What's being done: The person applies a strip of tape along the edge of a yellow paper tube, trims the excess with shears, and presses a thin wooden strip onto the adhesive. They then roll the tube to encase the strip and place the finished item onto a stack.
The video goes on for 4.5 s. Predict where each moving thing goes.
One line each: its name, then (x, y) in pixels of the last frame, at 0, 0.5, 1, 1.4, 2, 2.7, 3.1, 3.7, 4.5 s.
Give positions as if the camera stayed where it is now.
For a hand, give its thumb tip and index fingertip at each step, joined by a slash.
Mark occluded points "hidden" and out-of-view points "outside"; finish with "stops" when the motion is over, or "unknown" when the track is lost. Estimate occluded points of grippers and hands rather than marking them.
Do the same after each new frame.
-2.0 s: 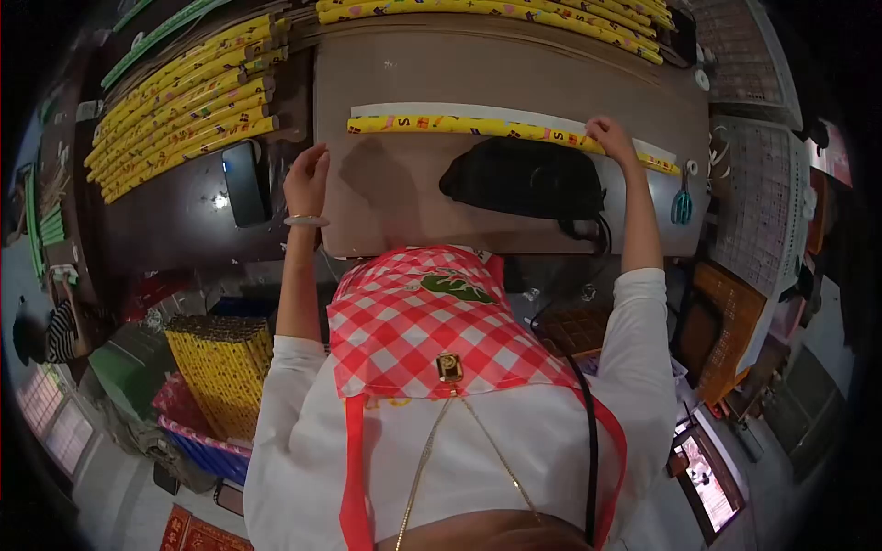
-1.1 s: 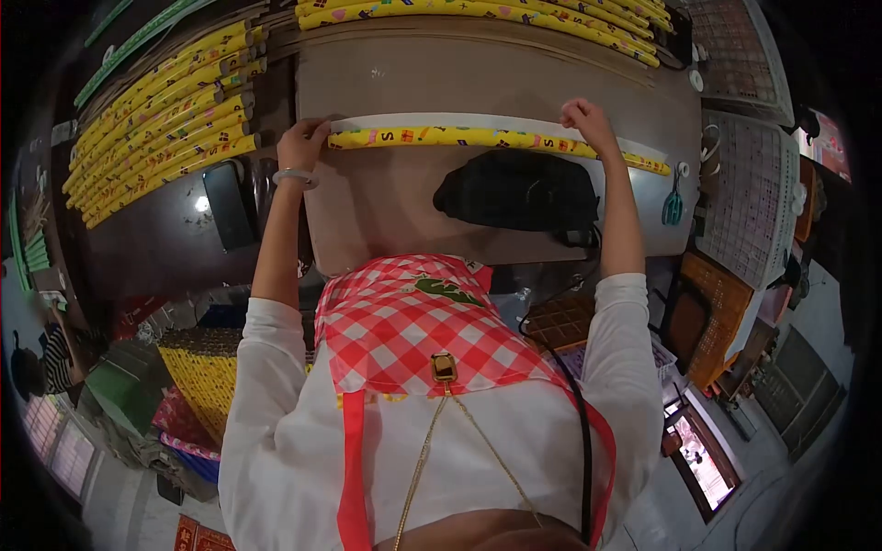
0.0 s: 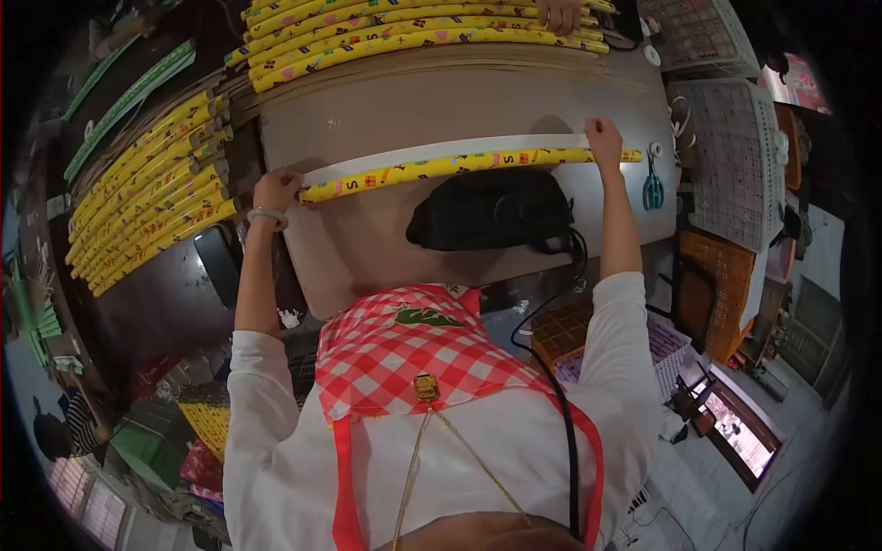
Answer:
yellow patterned paper tube: (474, 160) (464, 164) (442, 165) (443, 164) (446, 164) (449, 162) (464, 161) stops
white tape backing strip: hidden hidden hidden hidden hidden (303, 179) (347, 165) (594, 144) hidden
left hand: (301, 177)/(295, 179) (299, 179)/(298, 179) (297, 183)/(292, 172) (297, 184)/(292, 171) (295, 183)/(292, 173) (296, 186)/(291, 175) (297, 183)/(291, 174) (298, 184)/(289, 180) (287, 145)/(291, 137)
right hand: (589, 121)/(589, 120) (324, 164)/(321, 155) (307, 175)/(309, 170) (300, 179)/(304, 173) (300, 179)/(309, 172) (301, 177)/(310, 171) (373, 154)/(381, 149) (653, 155)/(657, 165) (553, 167)/(551, 157)

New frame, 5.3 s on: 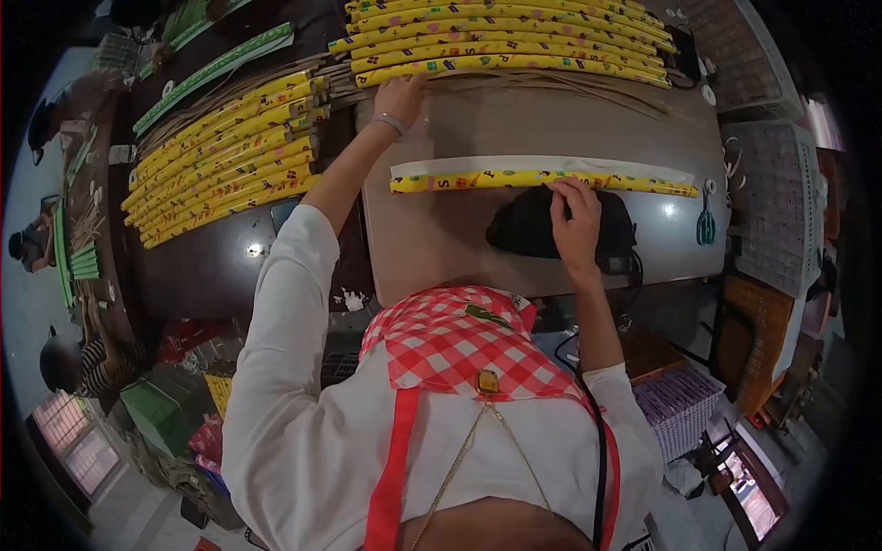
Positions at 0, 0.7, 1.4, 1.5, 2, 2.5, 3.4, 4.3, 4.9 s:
thin wooden strip: hidden (526, 192) (548, 287) (547, 273) (537, 247) (534, 209) (519, 163) stops
left hand: (423, 92)/(421, 88) (378, 211)/(376, 190) (379, 255)/(389, 245) (382, 248)/(389, 232) (383, 251)/(389, 234) (390, 205)/(387, 195) (388, 174)/(376, 168) (389, 173)/(368, 164) (388, 172)/(368, 164)
right hand: (559, 196)/(556, 187) (556, 196)/(546, 180) (603, 296)/(601, 312) (600, 281)/(598, 297) (595, 240)/(593, 256) (569, 208)/(570, 216) (552, 160)/(557, 164) stops

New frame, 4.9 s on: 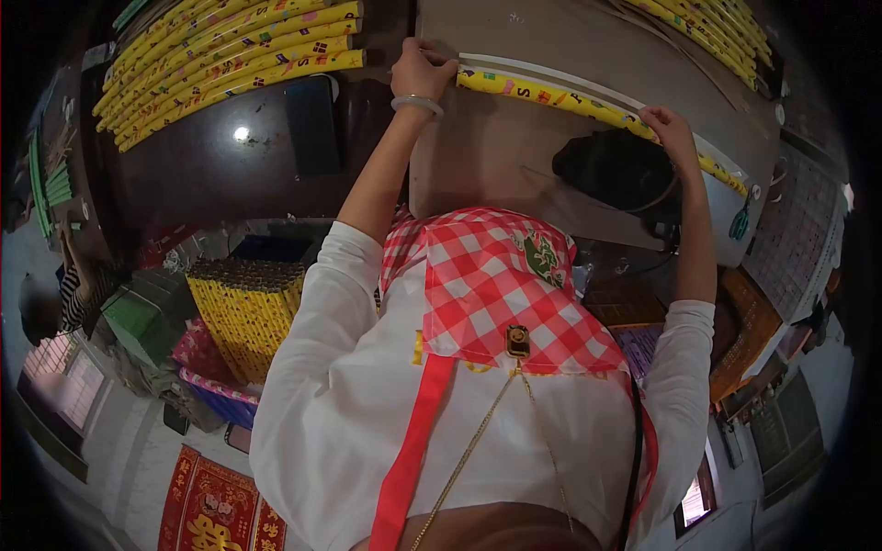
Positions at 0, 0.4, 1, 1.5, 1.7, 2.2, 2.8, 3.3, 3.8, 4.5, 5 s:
thin wooden strip: (616, 103) (621, 103) (619, 103) (618, 103) (620, 101) (633, 106) (632, 106) (630, 106) (645, 113) (632, 107) (614, 102)
right hand: (641, 111)/(641, 113) (650, 115)/(650, 114) (641, 109)/(645, 109) (639, 108)/(642, 109) (638, 108)/(640, 108) (645, 110)/(647, 113) (624, 103)/(630, 104) (617, 98)/(619, 100) (595, 90)/(600, 90) (509, 70)/(507, 69) (602, 91)/(604, 95)

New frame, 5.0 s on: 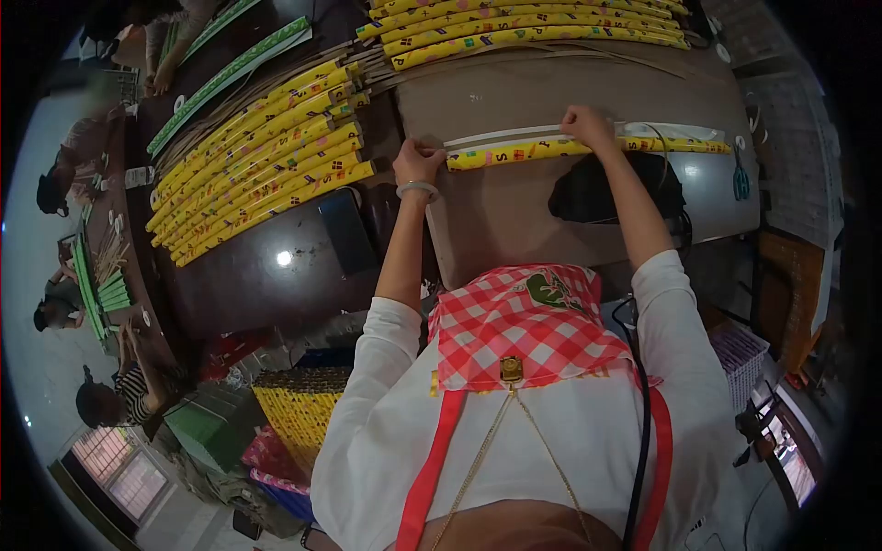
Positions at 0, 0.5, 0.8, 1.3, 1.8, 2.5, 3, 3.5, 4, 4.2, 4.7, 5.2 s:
thin wooden strip: (576, 132) (610, 135) (626, 140) (636, 136) (631, 131) (632, 129) (629, 128) stops
white tape backing strip: hidden hidden hidden hidden (695, 122) (744, 135) (765, 141) stops
left hand: (441, 153)/(427, 150) (438, 154)/(418, 147) (427, 159)/(415, 153) (592, 143)/(586, 136) (578, 130)/(571, 128) stops
right hand: (565, 127)/(568, 130) (572, 151)/(574, 145) (587, 189)/(586, 184) (687, 176)/(683, 170) (656, 126)/(652, 120) (764, 143)/(769, 145) (673, 122)/(666, 124) (675, 126)/(676, 137) (691, 129)/(694, 131) stops

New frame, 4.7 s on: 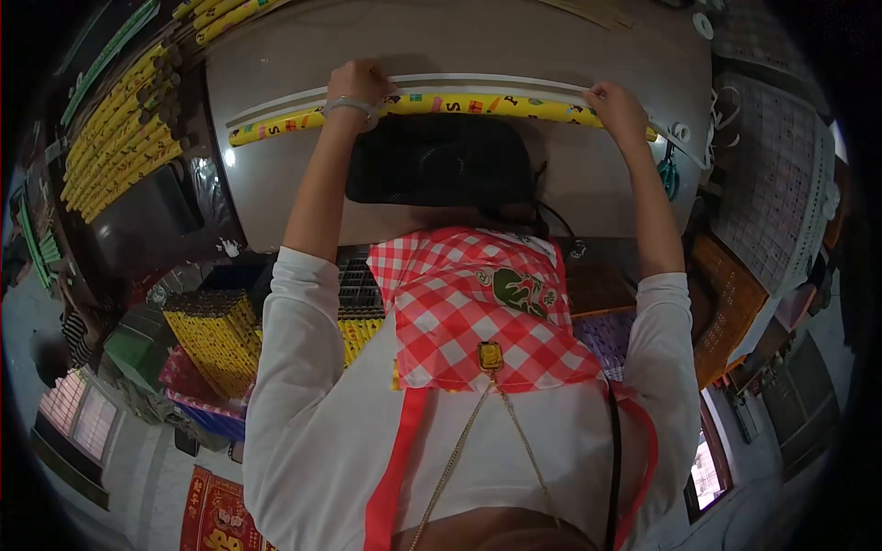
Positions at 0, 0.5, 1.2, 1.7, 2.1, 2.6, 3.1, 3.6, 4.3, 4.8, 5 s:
thin wooden strip: (433, 84) (432, 85) (439, 85) (459, 84) (450, 84) (464, 85) (464, 86) (469, 86) (492, 93) (484, 92) (484, 92)
white tape backing strip: (692, 154) (692, 154) (692, 154) (692, 154) (692, 154) (692, 154) (692, 154) (723, 129) (690, 111) (679, 102) (676, 100)
left hand: (392, 86)/(381, 81) (391, 86)/(380, 80) (389, 86)/(366, 64) (425, 74)/(424, 65) (549, 84)/(543, 70) (438, 86)/(408, 48) (379, 71)/(359, 64) (567, 88)/(563, 82) (576, 95)/(589, 91) stops
right hand: (587, 93)/(596, 96) (584, 93)/(594, 96) (584, 95)/(599, 97) (583, 95)/(598, 96) (584, 93)/(596, 93) (585, 94)/(596, 92) (584, 94)/(601, 87) (619, 93)/(617, 88) (599, 81)/(603, 81) (614, 84)/(618, 85) (632, 89)/(636, 90)

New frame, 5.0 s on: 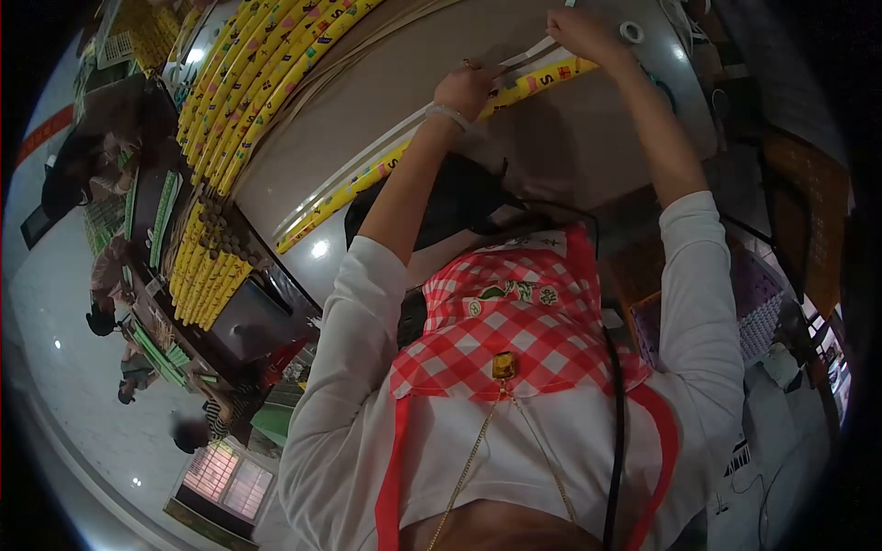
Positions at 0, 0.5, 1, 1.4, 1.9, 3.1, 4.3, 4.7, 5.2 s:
yellow patterned paper tube: (391, 161) (391, 161) (391, 161) (391, 161) (391, 161) (391, 161) (402, 152) (400, 151) (409, 142)
thin wooden strip: (386, 147) (397, 139) (397, 139) (387, 146) (388, 147) (384, 149) (404, 133) (406, 128) (410, 124)
white tape backing strip: (566, 7) outside outside outside outside outside outside (597, 1) (690, 17)
left hand: (492, 81)/(504, 66) (486, 86)/(503, 73) (486, 84)/(502, 69) (487, 85)/(504, 69) (486, 86)/(502, 73) (486, 84)/(503, 66) (536, 66)/(549, 59) stops
right hand: (554, 25)/(560, 23) (621, 7)/(631, 9) outside (534, 53)/(534, 48) (554, 50)/(566, 48) (555, 51)/(565, 46) (570, 45)/(581, 41) (586, 25)/(592, 31) (655, 14)/(656, 13)

